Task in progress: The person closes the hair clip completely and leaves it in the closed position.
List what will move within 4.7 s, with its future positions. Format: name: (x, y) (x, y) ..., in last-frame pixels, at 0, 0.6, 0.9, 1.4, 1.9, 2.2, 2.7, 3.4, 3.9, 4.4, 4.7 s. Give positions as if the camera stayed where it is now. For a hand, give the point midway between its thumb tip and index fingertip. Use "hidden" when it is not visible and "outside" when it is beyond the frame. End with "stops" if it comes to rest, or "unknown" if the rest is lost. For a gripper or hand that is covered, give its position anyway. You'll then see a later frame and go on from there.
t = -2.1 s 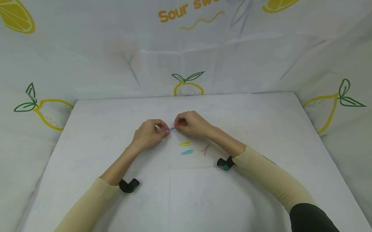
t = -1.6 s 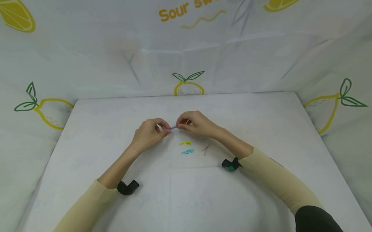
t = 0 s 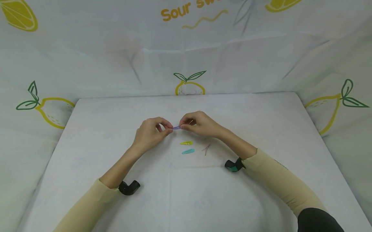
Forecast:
purple snap hair clip: (177, 128) (178, 127) (178, 127) (179, 127) (181, 128) (181, 131) (183, 133) (183, 135) stops
left hand: (176, 130) (177, 131) (177, 130) (177, 131) (179, 132) (179, 133) (180, 135) (181, 136) (183, 138) stops
right hand: (185, 128) (186, 126) (186, 126) (186, 128) (188, 130) (190, 132) (191, 134) (192, 137) stops

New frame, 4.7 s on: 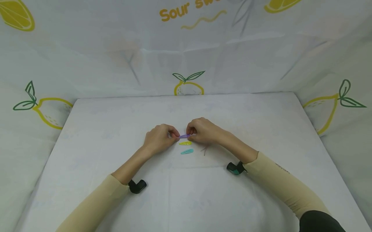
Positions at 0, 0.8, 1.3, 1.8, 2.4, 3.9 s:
left hand: (182, 138) (183, 139) (184, 137) (185, 137) (187, 136) (199, 130)
right hand: (192, 138) (193, 137) (193, 135) (196, 133) (200, 131) (211, 129)

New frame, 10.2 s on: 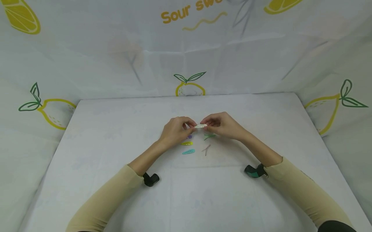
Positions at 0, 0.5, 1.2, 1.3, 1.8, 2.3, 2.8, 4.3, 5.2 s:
left hand: (200, 128) (200, 129) (200, 131) (200, 131) (200, 132) (199, 134) stops

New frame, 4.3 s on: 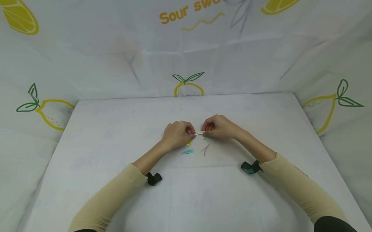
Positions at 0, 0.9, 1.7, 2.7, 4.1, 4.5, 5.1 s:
left hand: (199, 136) (199, 136) (199, 136) (199, 136) (208, 138) stops
right hand: (208, 134) (208, 135) (208, 134) (208, 134) (212, 135) (214, 136) (216, 137)

